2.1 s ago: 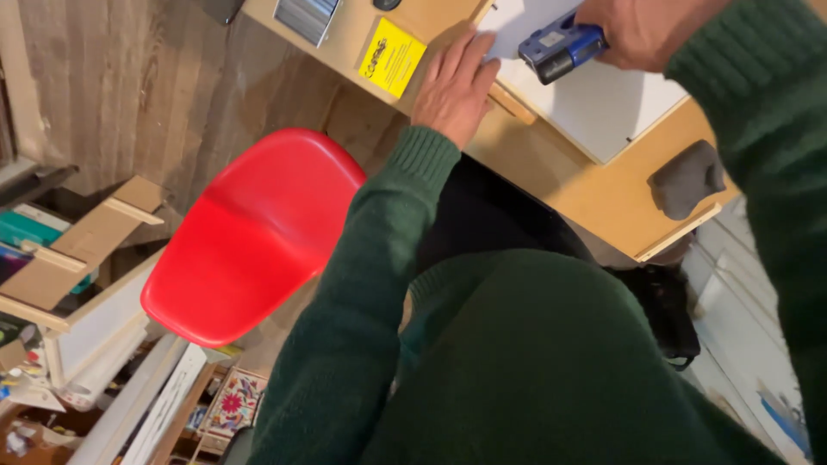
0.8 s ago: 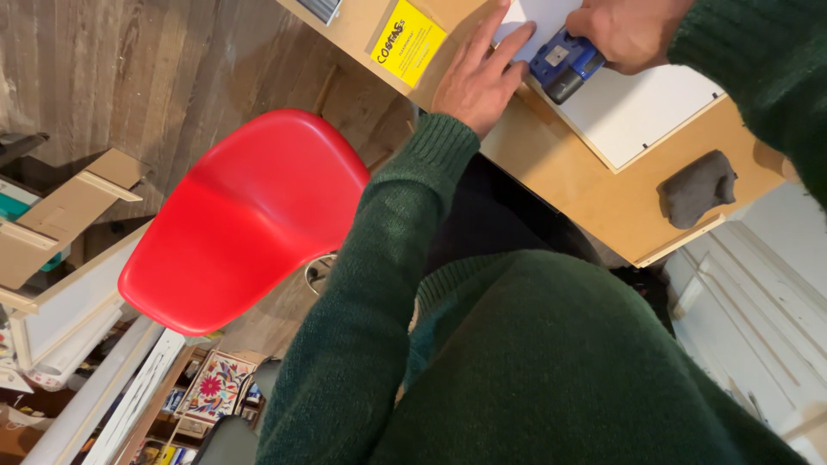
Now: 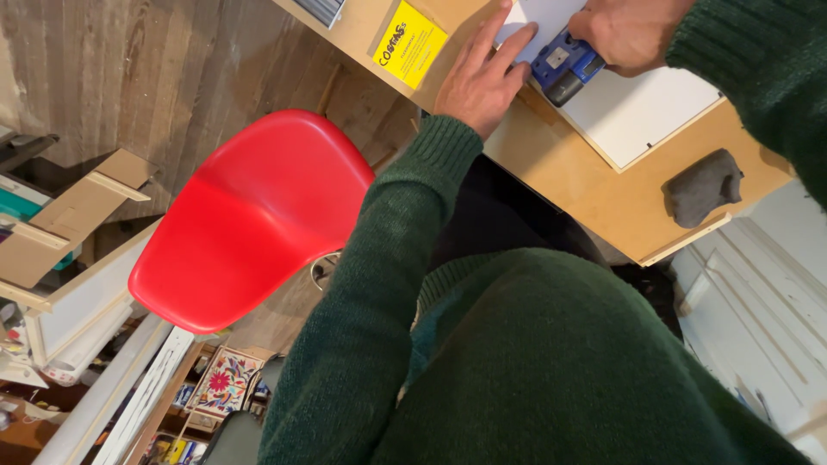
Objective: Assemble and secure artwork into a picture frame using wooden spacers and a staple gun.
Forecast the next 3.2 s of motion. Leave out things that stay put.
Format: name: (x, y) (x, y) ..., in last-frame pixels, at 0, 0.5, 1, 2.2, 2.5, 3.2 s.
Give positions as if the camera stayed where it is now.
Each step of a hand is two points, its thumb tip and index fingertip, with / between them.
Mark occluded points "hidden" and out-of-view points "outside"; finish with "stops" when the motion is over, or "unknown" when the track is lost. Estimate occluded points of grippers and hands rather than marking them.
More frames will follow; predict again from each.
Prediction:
blue staple gun: (569, 66) (580, 66) (645, 124) (636, 130) (713, 162) (768, 154)
wooden picture frame with artwork: (620, 85) (626, 85) (599, 72) (598, 64) (623, 51) (623, 51)
small wooden block: (535, 102) (532, 100) (599, 161) (606, 159) (600, 162) outside
left hand: (517, 77)/(516, 70) (521, 81)/(524, 64) (578, 141)/(585, 129) (592, 134)/(593, 128) (587, 144)/(594, 131) outside
right hand: (598, 48)/(596, 34) (599, 73)/(596, 42) (699, 140)/(679, 100) (672, 123)/(665, 103) (701, 203)/(729, 174) (783, 138)/(769, 140)

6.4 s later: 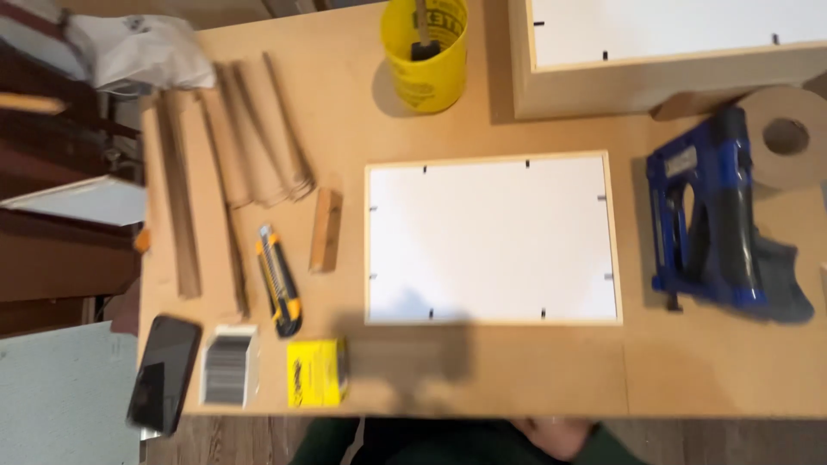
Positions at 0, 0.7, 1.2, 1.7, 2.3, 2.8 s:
wooden picture frame with artwork: (490, 240) (484, 202) (473, 194) (485, 306) (511, 383) (522, 399)
left hand: (355, 432)/(351, 424) (406, 227)/(368, 206) (288, 251)/(264, 217) (274, 402)/(262, 355) outside outside
right hand: outside (573, 209)/(599, 185) (620, 247)/(637, 217) (675, 405)/(677, 354) outside outside

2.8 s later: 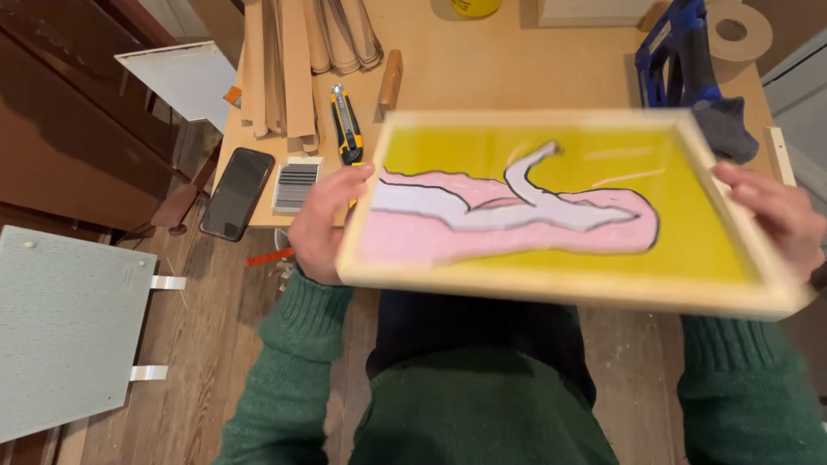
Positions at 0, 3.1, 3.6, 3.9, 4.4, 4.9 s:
blue staple gun: (675, 58) hidden (410, 26) (410, 26) (410, 26) (423, 7)
wooden picture frame with artwork: (549, 207) (502, 107) stops
left hand: (373, 198)/(357, 184) (424, 304)/(425, 283) (383, 336)/(387, 336) (397, 374)/(397, 379) (397, 377)/(397, 371) (399, 366)/(403, 358)

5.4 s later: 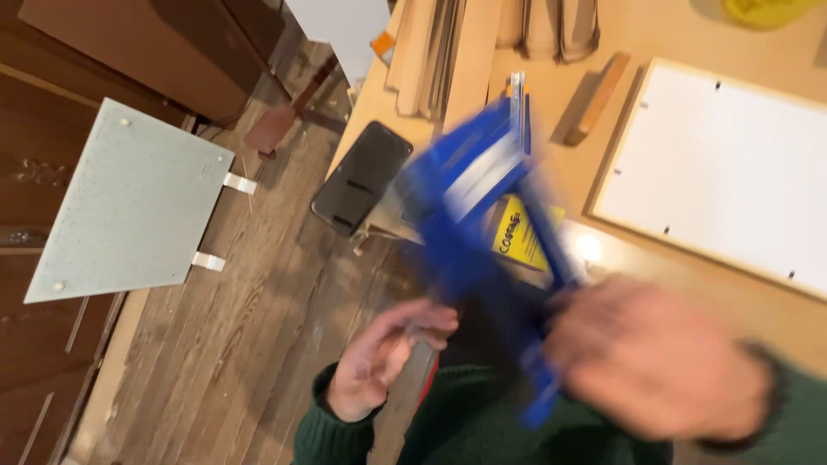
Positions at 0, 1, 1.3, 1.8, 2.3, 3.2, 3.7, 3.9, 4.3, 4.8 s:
blue staple gun: (488, 245) (412, 252) hidden hidden hidden hidden hidden hidden hidden hidden
left hand: (394, 382)/(433, 319) (416, 245)/(416, 244) (443, 181)/(443, 185) (444, 208)/(441, 214) (435, 310)/(424, 313) (715, 318)/(734, 307) (663, 320)/(680, 306) (641, 332)/(653, 319) (644, 352)/(659, 337) (492, 148)/(481, 105)
right hand: (582, 353)/(574, 332) (526, 401)/(530, 380) (563, 388)/(570, 371) (600, 385)/(594, 373) (749, 325)/(751, 319) outside outside outside outside (672, 82)/(668, 49)

